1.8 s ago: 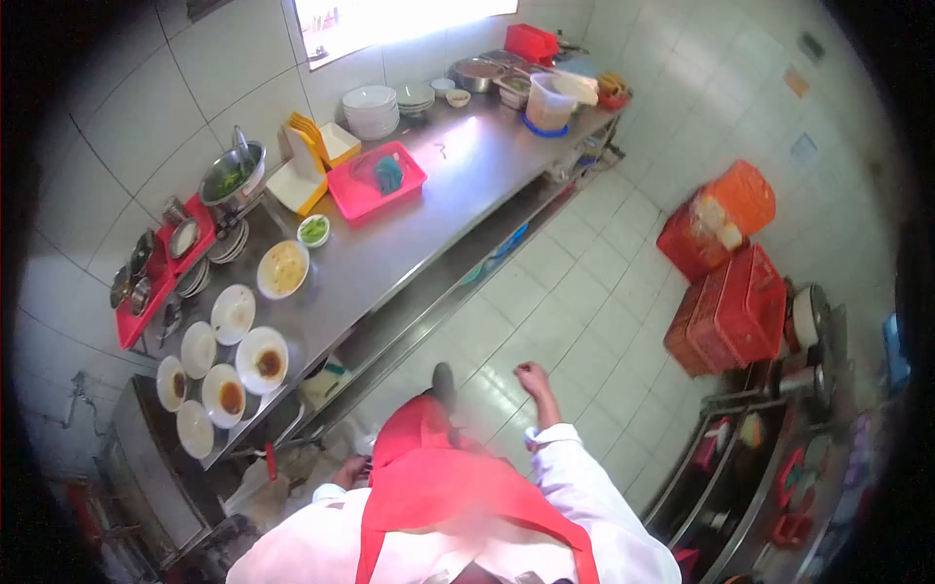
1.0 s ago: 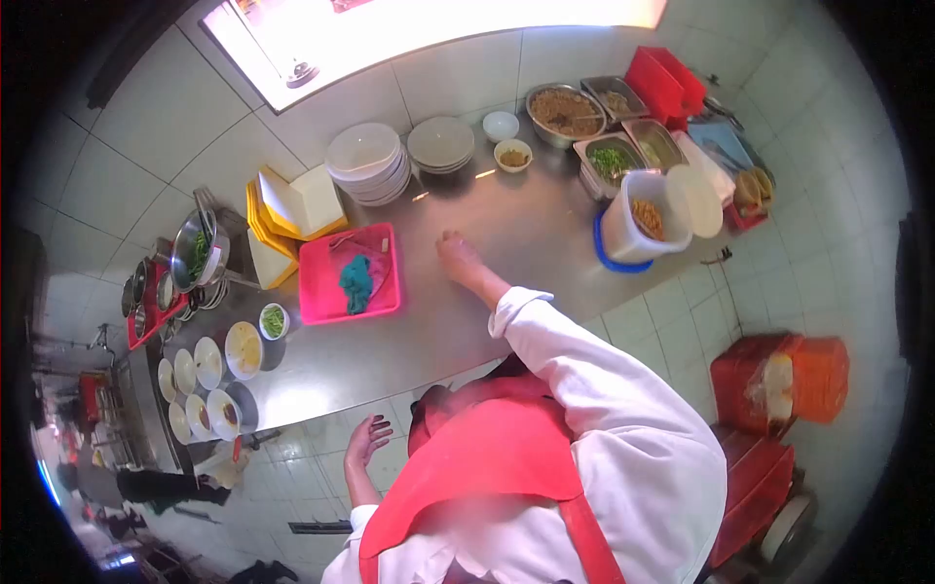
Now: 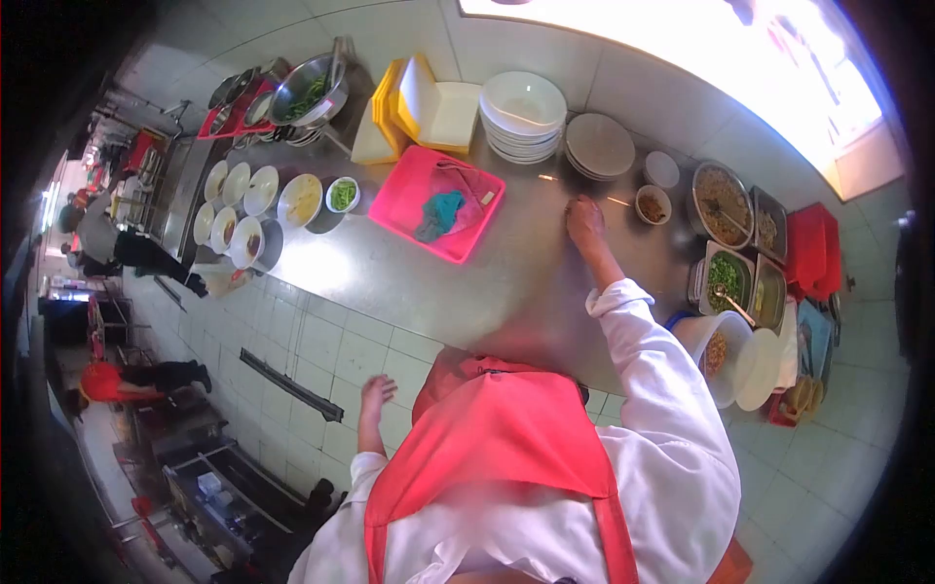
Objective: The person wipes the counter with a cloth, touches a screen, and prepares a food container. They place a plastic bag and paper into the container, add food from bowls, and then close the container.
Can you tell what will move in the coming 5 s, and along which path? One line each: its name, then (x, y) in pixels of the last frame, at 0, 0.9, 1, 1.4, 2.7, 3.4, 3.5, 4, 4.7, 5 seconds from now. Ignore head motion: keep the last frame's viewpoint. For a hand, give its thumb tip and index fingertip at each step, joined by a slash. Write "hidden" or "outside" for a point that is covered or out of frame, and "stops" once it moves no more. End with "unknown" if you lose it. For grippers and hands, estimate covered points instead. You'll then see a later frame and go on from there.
teal cloth: (438, 215) (433, 212) (452, 214) (498, 303) (509, 316) (553, 270) (545, 275) (652, 310) (664, 270) (671, 234)
pink cloth: (465, 194) (465, 194) (465, 194) (457, 191) (555, 109) (548, 116) stops
small white bowl of brown topping: (653, 206) (653, 206) (653, 206) (653, 206) (653, 206) (653, 206) (653, 206) (653, 206) (654, 206) (634, 213)
left hand: (380, 373)/(385, 372) (399, 411)/(406, 411) (391, 390)/(396, 389) (450, 212)/(445, 198) (427, 117)/(424, 117) (497, 289)/(494, 288) (517, 276)/(514, 264) (475, 274)/(473, 268) (668, 228)/(655, 182) (645, 232)/(633, 189)
right hand: (572, 208)/(571, 207) (439, 213)/(443, 195) (456, 190)/(456, 192) (505, 289)/(506, 288) (534, 155)/(552, 150) (571, 252)/(556, 258) (569, 254)/(549, 257) (658, 304)/(665, 285) (659, 260)/(671, 248) (661, 215)/(672, 202)

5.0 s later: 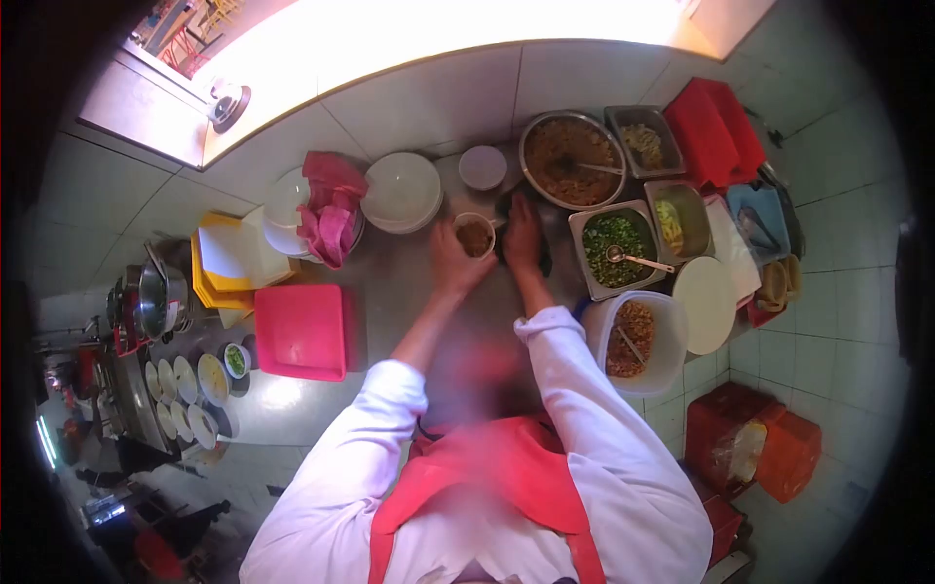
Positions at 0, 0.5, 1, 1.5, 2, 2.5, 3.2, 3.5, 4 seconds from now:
teal cloth: (523, 234) (486, 209) (488, 268) (492, 275) (496, 281) (458, 331) (341, 457) (342, 507) (588, 402)
pink plastic tray: (301, 331) (301, 331) (301, 331) (301, 331) (301, 331) (306, 341) (376, 568) (378, 582) (369, 522)
small white bowl of brown topping: (472, 235) (370, 353) (419, 279) (486, 210) (484, 201) stops
left hand: (491, 252)/(454, 216) (392, 361)/(352, 333) (440, 291)/(398, 247) (507, 216)/(480, 189) (328, 335)/(300, 345) (319, 375)/(321, 380) (403, 582)/(405, 580) outside (389, 546)/(390, 543)
right hand: (509, 211)/(514, 191) (486, 197)/(482, 177) (506, 255)/(498, 240) (497, 270)/(498, 251) (501, 278)/(500, 256) (469, 337)/(454, 327) (349, 447)/(332, 447) (343, 485)/(330, 480) (599, 394)/(603, 380)

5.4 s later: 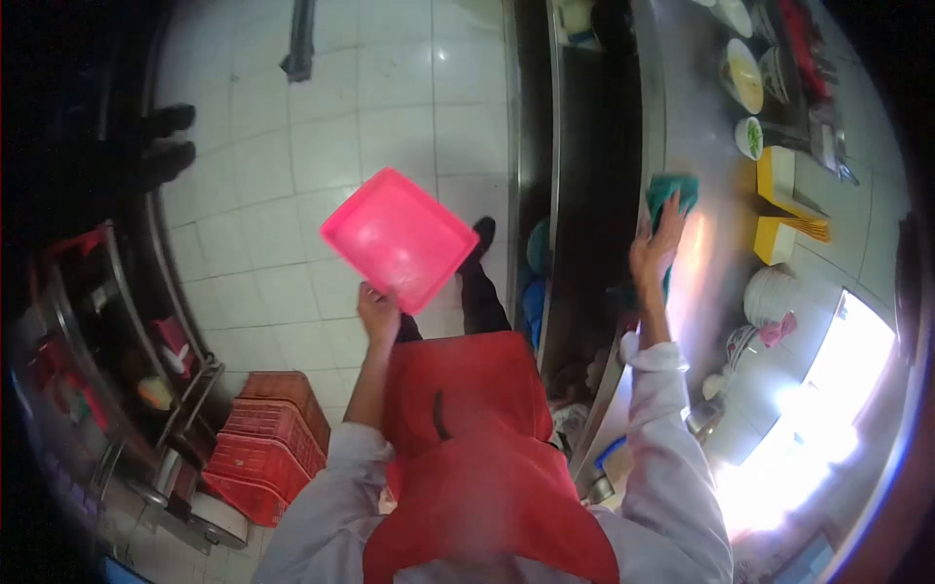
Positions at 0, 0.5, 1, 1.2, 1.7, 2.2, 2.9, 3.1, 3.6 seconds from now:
teal cloth: (671, 204) (658, 215) (679, 101) (548, 65) (705, 366) (702, 346) (725, 300) (732, 213) (693, 47)
pink plastic tray: (399, 239) (548, 190) (596, 161) (596, 161) (596, 161) hidden hidden hidden hidden
left hand: (389, 281)/(382, 274) (538, 214)/(527, 206) (532, 215)/(524, 203) (463, 254)/(462, 253) (524, 250)/(515, 254) (622, 267)/(609, 269) (596, 157)/(582, 164) (446, 76)/(437, 76) (386, 54)/(375, 65)
right hand: (650, 214)/(667, 191) (651, 236)/(663, 216) (667, 105)/(680, 92) (572, 69)/(562, 48) (685, 346)/(703, 350) (684, 340)/(700, 342) (722, 269)/(728, 287) (707, 172)/(724, 193) (641, 38)/(676, 28)

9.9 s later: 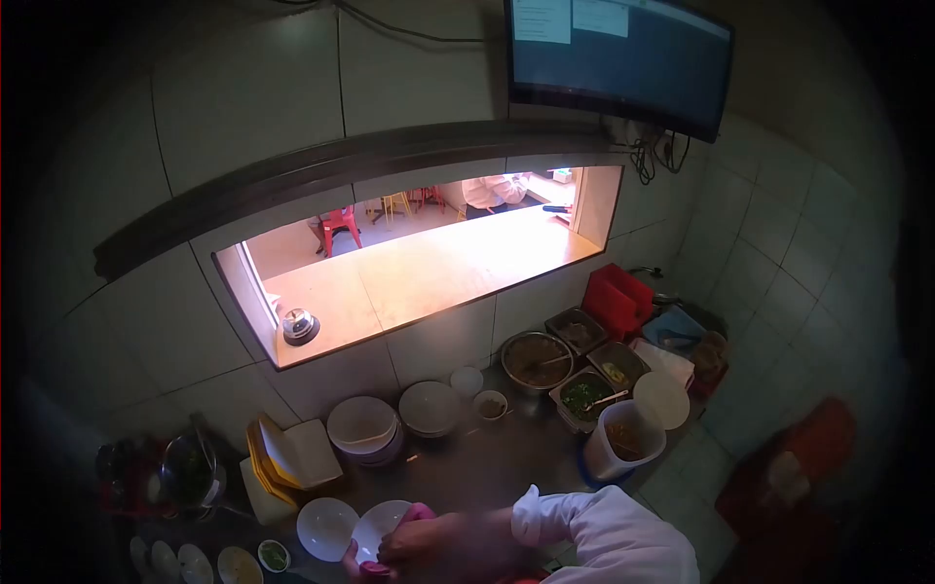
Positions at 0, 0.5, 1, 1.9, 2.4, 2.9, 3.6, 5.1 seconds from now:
pink cloth: (406, 531) (405, 546) (377, 437) (361, 436) (352, 433) (378, 419) (435, 407) (449, 516)
large white bowl: (383, 534) (377, 547) (405, 570) (386, 571) (382, 574) stops
white bowl: (430, 407) (430, 407) (430, 407) (430, 407) (430, 407) (430, 407) (425, 402) (458, 549)
left hand: (345, 536)/(369, 526) (356, 552)/(356, 547) (372, 575)/(370, 569) (356, 580)/(353, 583) (358, 581)/(348, 583) (362, 582)/(349, 582) (361, 581)/(349, 582) (427, 543)/(431, 534)
right hand: (408, 568)/(398, 560) (406, 549)/(412, 541) (369, 418)/(371, 414) (361, 442)/(349, 433) (358, 443)/(345, 430) (377, 418)/(378, 416) (422, 432)/(427, 428) (459, 552)/(455, 540)

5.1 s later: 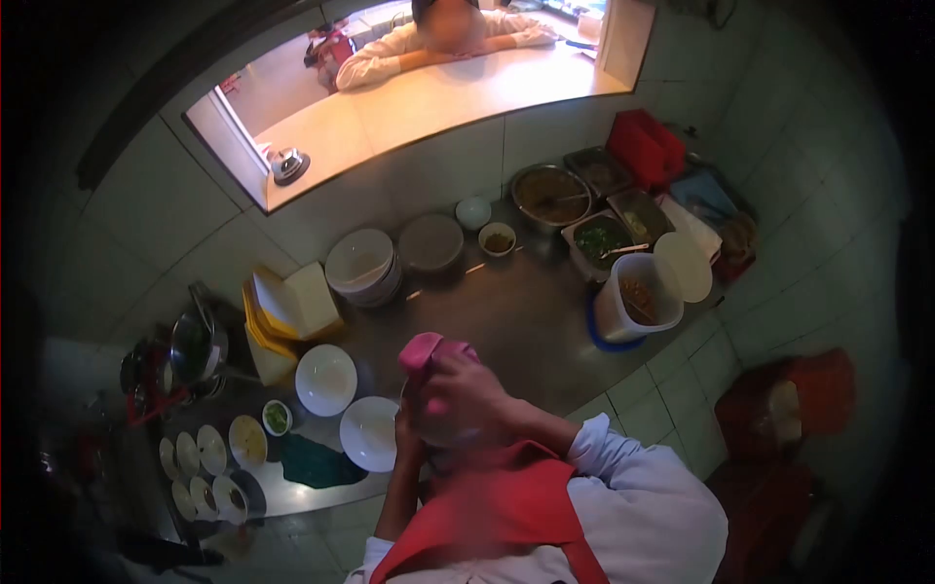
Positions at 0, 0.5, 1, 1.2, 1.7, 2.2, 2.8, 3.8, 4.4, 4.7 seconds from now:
pink cloth: (434, 361) (441, 378) (435, 415) (441, 402) (511, 347) (468, 336) (368, 250) stops
white bowl: (443, 401) (427, 393) (459, 381) (427, 377) (402, 348) (392, 354) (379, 358) (385, 357) (360, 366) hidden
yellow takeout box: (267, 349) (267, 349) (267, 349) (267, 349) (267, 349) (267, 349) (266, 334) (203, 317) (408, 378) (405, 322)
yellow takeout box: hidden hidden hidden hidden hidden hidden hidden (206, 316) (423, 404) (526, 313)
left hand: (412, 393)/(419, 382) (396, 389)/(408, 379) (413, 391)/(428, 386) (400, 382)/(408, 377) (383, 352)/(387, 353) (387, 363)/(363, 363) (250, 328)/(246, 329) (194, 359)/(192, 363) (379, 398)/(379, 401) (365, 341)/(364, 348)
right hand: (439, 405)/(436, 391) (428, 406)/(420, 385) (424, 364)/(430, 362) (434, 363)/(435, 357) (503, 336)/(488, 339) (462, 344)/(451, 342) (352, 269)/(354, 263) (402, 388)/(410, 362) (462, 420)/(462, 388) (560, 304)/(554, 299)

